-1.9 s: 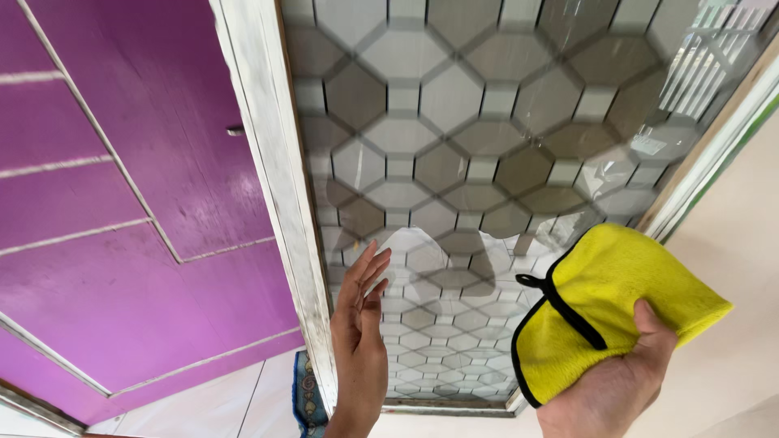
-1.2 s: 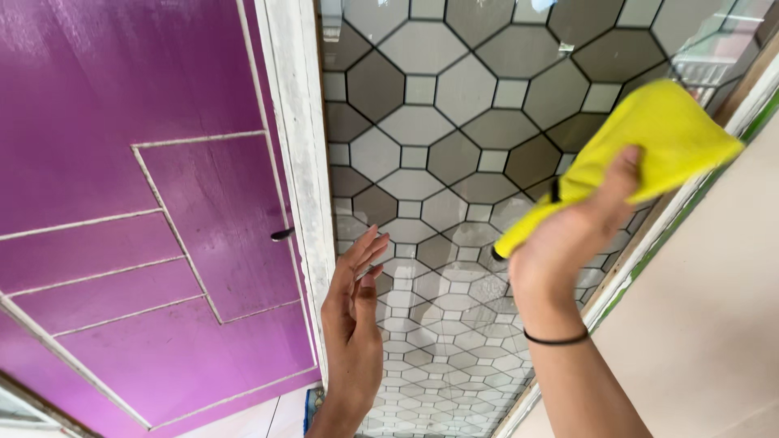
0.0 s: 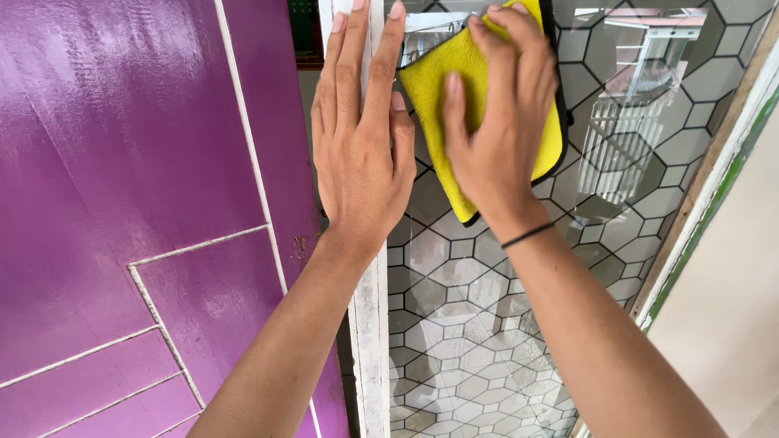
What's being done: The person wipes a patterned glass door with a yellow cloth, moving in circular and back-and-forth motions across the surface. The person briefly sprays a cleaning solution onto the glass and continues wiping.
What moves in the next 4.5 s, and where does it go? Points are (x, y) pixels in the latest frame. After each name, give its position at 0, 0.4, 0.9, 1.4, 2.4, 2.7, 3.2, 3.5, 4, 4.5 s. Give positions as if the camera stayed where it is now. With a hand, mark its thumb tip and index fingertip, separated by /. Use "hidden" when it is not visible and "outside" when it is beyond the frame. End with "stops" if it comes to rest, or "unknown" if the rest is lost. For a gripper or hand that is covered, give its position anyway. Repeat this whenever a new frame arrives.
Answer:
yellow cloth with black trim: (484, 107) (489, 142) (484, 99) (478, 49) (529, 73) (542, 79) (514, 94) (517, 55) (580, 93) (569, 70)
left hand: (382, 95)/(391, 29) (379, 98)/(389, 25) (398, 94)/(398, 25) (411, 92)/(392, 28) (480, 115)/(464, 32) (512, 147)/(508, 64) (551, 120)/(525, 41) (575, 64)/outside (627, 126)/(657, 34) (619, 97)/outside
right hand: (447, 82)/(479, 27) (434, 161)/(462, 90) unknown

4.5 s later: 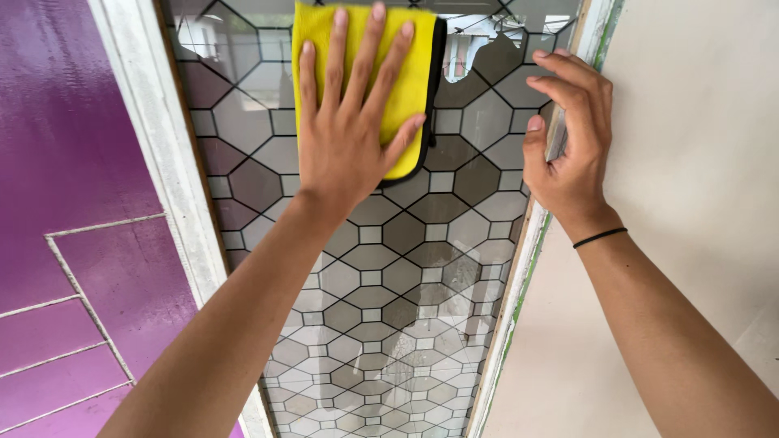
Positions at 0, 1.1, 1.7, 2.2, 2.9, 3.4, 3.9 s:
yellow cloth with black trim: (365, 92) (438, 100) (489, 95) (437, 107) (495, 52) (436, 47) (403, 8)
left hand: (422, 116)/(404, 32) (484, 135)/(495, 46) (535, 123)/(546, 40) (481, 140)/(482, 61) (512, 55)/outside (357, 40)/outside (147, 32)/outside
right hand: (541, 117)/(532, 88) (541, 106)/(547, 73) (541, 105)/(551, 65) (536, 113)/(542, 78) (512, 105)/(527, 55) (411, 75)/outside (349, 30)/outside

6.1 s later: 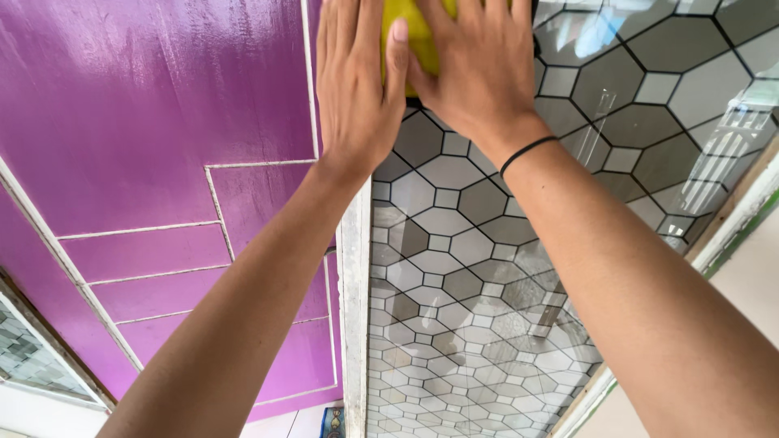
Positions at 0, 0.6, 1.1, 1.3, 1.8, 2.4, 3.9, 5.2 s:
yellow cloth with black trim: (444, 30) (491, 141) (669, 90) (679, 97) (638, 172) (697, 103) (448, 96) (487, 276)
left hand: (398, 27)/outside (461, 148)/(449, 85) (481, 163)/(473, 99) (488, 164)/(480, 99) (494, 174)/(490, 111) (445, 171)/(439, 107) (382, 180)/(368, 122) (424, 279)/(429, 219)
right hand: (407, 44)/outside (438, 192)/(437, 130) (589, 118)/(634, 31) (591, 123)/(644, 26) (558, 210)/(581, 139) (615, 113)/(682, 29) (407, 104)/(431, 48) (448, 310)/(446, 264)

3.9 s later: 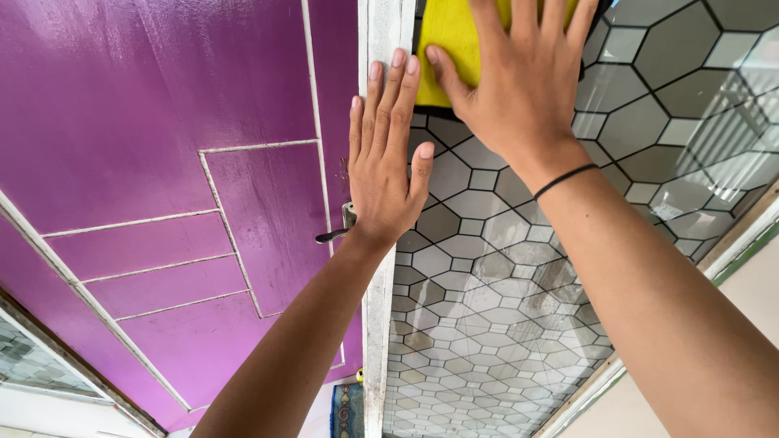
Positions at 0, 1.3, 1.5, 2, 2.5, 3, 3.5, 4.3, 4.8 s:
yellow cloth with black trim: (493, 43) (514, 238) (549, 217) (607, 145) (602, 180) (647, 104) (725, 85) (689, 191) (634, 240)
left hand: (426, 139)/(407, 74) (473, 242)/(471, 180) (492, 243)/(490, 177) (626, 247)/(614, 170) (640, 218)/(612, 149) (700, 125)/(720, 50) outside (762, 237)/outside (694, 281)/(724, 225)
right hand: (445, 53)/outside (474, 273)/(472, 227) (498, 252)/(505, 198) (521, 172)/(571, 109) (560, 257)/(596, 200) (762, 276)/(762, 247) outside outside outside

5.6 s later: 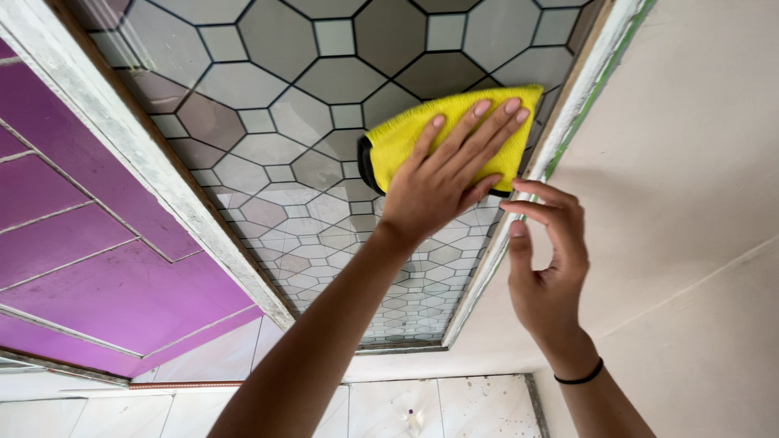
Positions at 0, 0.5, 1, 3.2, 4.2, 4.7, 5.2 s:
yellow cloth with black trim: (453, 144) (433, 187) (377, 185) (440, 82) (453, 1) hidden hidden
left hand: (504, 174)/(514, 124) (398, 219)/(410, 176) (271, 261)/(259, 220) (290, 234)/(272, 198) (135, 32)/outside (138, 31)/outside (125, 33)/outside
right hand: (510, 220)/(504, 207) (405, 230)/(422, 179) (331, 214)/(347, 171) (449, 83)/(461, 79) (412, 22)/outside unknown

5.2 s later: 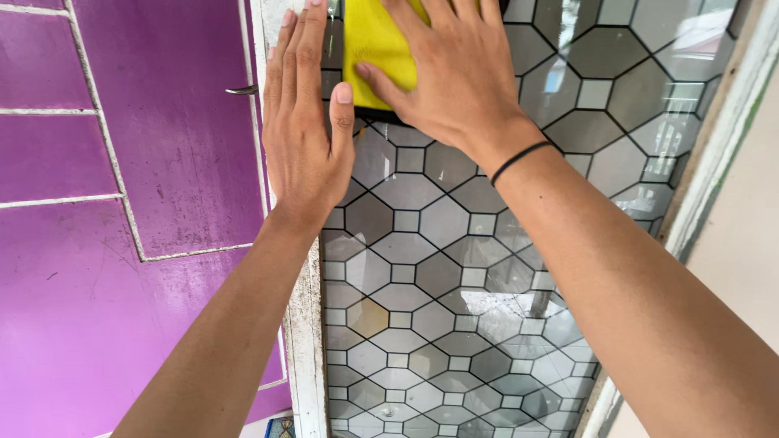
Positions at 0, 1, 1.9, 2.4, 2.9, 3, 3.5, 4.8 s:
yellow cloth with black trim: hidden (484, 79) (421, 85) (387, 89) (380, 145) (379, 140) (433, 82) (612, 24)
left hand: (349, 85)/(318, 19) (319, 71)/outside (312, 83)/(286, 11) (368, 157)/(347, 87) (395, 177)/(370, 111) (410, 169)/(378, 103) (501, 110)/(493, 24) (705, 54)/outside

